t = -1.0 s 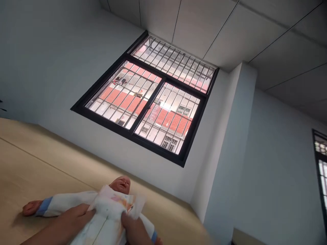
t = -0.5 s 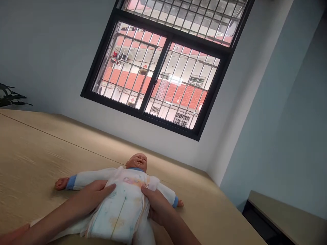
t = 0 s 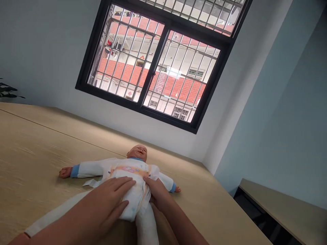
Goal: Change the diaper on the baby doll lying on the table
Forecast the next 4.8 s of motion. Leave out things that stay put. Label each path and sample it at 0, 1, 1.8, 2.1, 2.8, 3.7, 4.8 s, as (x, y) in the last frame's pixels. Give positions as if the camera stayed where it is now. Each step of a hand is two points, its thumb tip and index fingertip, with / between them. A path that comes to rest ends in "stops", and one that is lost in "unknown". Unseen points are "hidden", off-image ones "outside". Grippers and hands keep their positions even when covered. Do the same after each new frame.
white patterned diaper: (128, 192) (123, 195) (123, 192) (124, 191) (118, 191) (115, 193) (112, 193)
left hand: (122, 196)/(130, 181) (141, 191)/(148, 179) (142, 188)/(148, 179) (147, 187)/(153, 185) (148, 195)/(148, 199) unknown
right hand: (141, 176)/(141, 175) (153, 198)/(154, 197) (156, 199)/(153, 197) (157, 202)/(154, 195) (154, 203)/(155, 199) (156, 198)/(158, 190) (148, 184)/(151, 179)

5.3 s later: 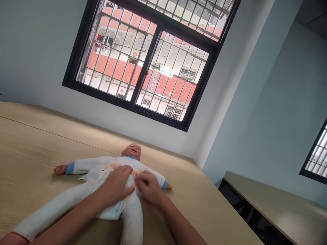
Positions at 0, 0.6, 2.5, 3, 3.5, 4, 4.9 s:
white patterned diaper: (112, 188) (112, 189) (113, 193) (115, 193) (116, 190) (118, 187) (123, 193)
left hand: (131, 185)/(132, 178) (100, 184)/(104, 176) (94, 176)/(88, 180) unknown
right hand: (142, 177)/(140, 178) (141, 182)/(134, 185) (94, 180)/(101, 177) (108, 174)/(108, 177) (117, 167)/(110, 166) (121, 169)/(123, 163) (128, 163)/(125, 163)

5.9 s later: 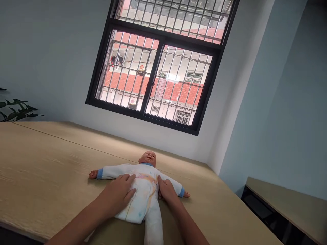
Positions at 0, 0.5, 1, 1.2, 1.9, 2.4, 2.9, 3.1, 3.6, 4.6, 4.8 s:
white patterned diaper: (139, 195) (134, 198) (137, 193) (140, 186) (139, 185) (139, 185) (141, 186) stops
left hand: (133, 189)/(137, 177) (125, 194)/(127, 185) (130, 189)/(132, 177) (134, 183)/(136, 174) (150, 186)/(148, 194) (138, 181)/(138, 180) unknown
right hand: (159, 176)/(160, 193) (152, 184)/(155, 189) (151, 183)/(155, 187) (156, 177)/(160, 179) (150, 183)/(152, 181) (152, 183)/(156, 183) (156, 182)/(157, 182) (158, 181)/(160, 181) (156, 178)/(156, 178) (151, 190)/(154, 190) (148, 192)/(152, 190)

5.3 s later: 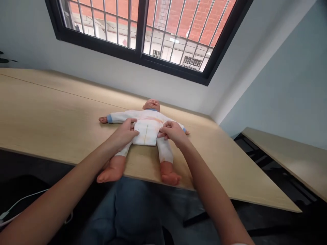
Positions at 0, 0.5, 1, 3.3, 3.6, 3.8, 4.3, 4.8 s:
left hand: (139, 134)/(141, 121) (139, 134)/(143, 120) (142, 133)/(142, 118) (127, 145)/(128, 135) (127, 144)/(129, 135) (128, 145)/(129, 135) (149, 115)/(145, 121) (144, 118)/(143, 122)
right hand: (160, 130)/(163, 129) (153, 134)/(158, 130) (147, 135)/(144, 128) (153, 129)/(160, 138) (154, 129)/(160, 138) (154, 130)/(160, 138) (159, 125)/(162, 128) (159, 124)/(164, 129)

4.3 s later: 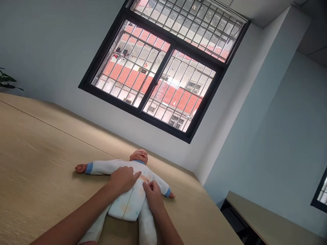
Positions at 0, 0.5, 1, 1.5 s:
left hand: (138, 171)/(131, 177) (131, 172)/(129, 176) (129, 173)/(127, 176) (128, 169)/(126, 175)

